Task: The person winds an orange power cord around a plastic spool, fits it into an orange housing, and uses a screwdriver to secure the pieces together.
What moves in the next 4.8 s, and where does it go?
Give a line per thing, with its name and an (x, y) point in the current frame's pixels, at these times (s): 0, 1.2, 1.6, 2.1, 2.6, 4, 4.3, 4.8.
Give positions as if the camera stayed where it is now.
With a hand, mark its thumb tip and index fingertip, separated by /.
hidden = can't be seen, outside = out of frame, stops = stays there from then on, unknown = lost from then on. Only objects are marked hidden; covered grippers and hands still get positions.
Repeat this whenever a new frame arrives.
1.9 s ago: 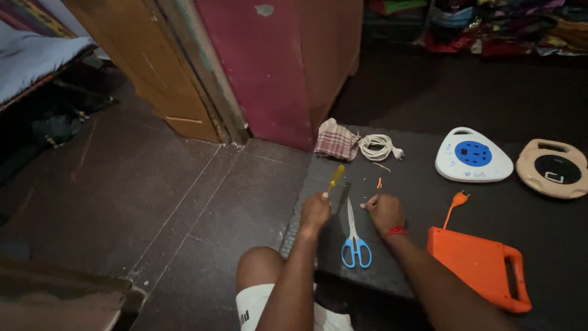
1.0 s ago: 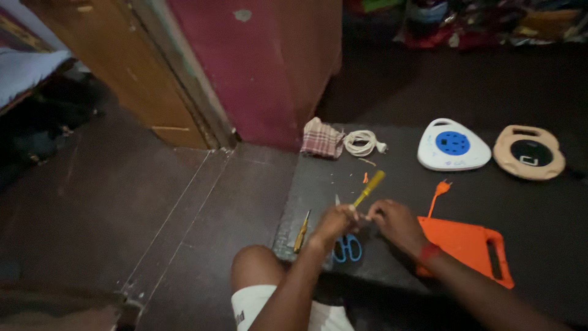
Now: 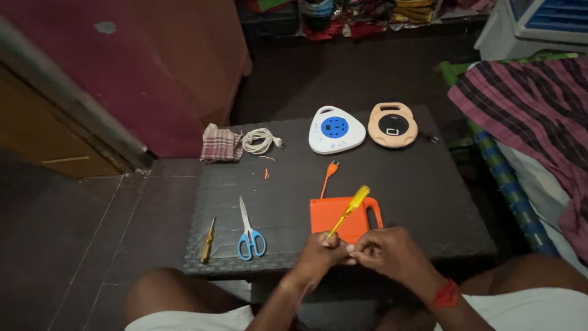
large yellow-handled screwdriver: (349, 210) (392, 213) (371, 220) (352, 226) (352, 225) (356, 235) stops
orange extension cord housing: (345, 219) (345, 226) (319, 232) (313, 235) stops
left hand: (349, 246)/(331, 249) (322, 237)/(324, 228) (312, 233)/(313, 227) (334, 233)/(328, 222) (335, 236)/(319, 213) (329, 255)/(310, 222) stops
right hand: (356, 253)/(358, 247) (381, 216)/(387, 223) (358, 229)/(363, 233) (342, 233)/(341, 228) (340, 234)/(338, 231) (351, 245)/(350, 241) (352, 245)/(351, 242) (357, 243)/(357, 240)

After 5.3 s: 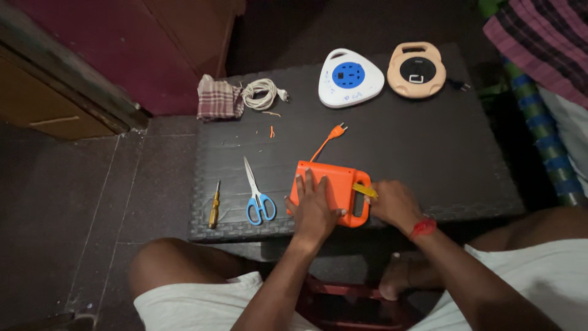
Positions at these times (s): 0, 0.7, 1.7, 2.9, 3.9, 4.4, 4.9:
large yellow-handled screwdriver: (367, 191) (384, 179) (382, 175) (378, 184) (376, 179) stops
left hand: (343, 212)/(323, 178) (368, 232)/(368, 205) (368, 240)/(364, 207) stops
right hand: (364, 201)/(371, 195) (387, 184)/(390, 185) (384, 175)/(375, 150) (366, 178)/(355, 155) (371, 174)/(365, 152) (373, 179)/(367, 160) (379, 176)/(370, 150)

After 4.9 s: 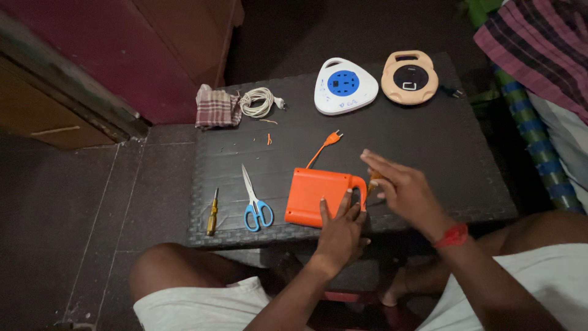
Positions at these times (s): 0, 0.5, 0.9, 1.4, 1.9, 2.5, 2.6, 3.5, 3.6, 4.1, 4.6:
right hand: (373, 180)/(363, 155) (366, 181)/(366, 152) (365, 181)/(366, 168) (370, 179)/(359, 153) (363, 180)/(373, 164) (373, 176)/(381, 164) (368, 180)/(380, 166) (364, 183)/(378, 174) (363, 185)/(368, 167) (368, 182)/(367, 174) (362, 187)/(366, 161)

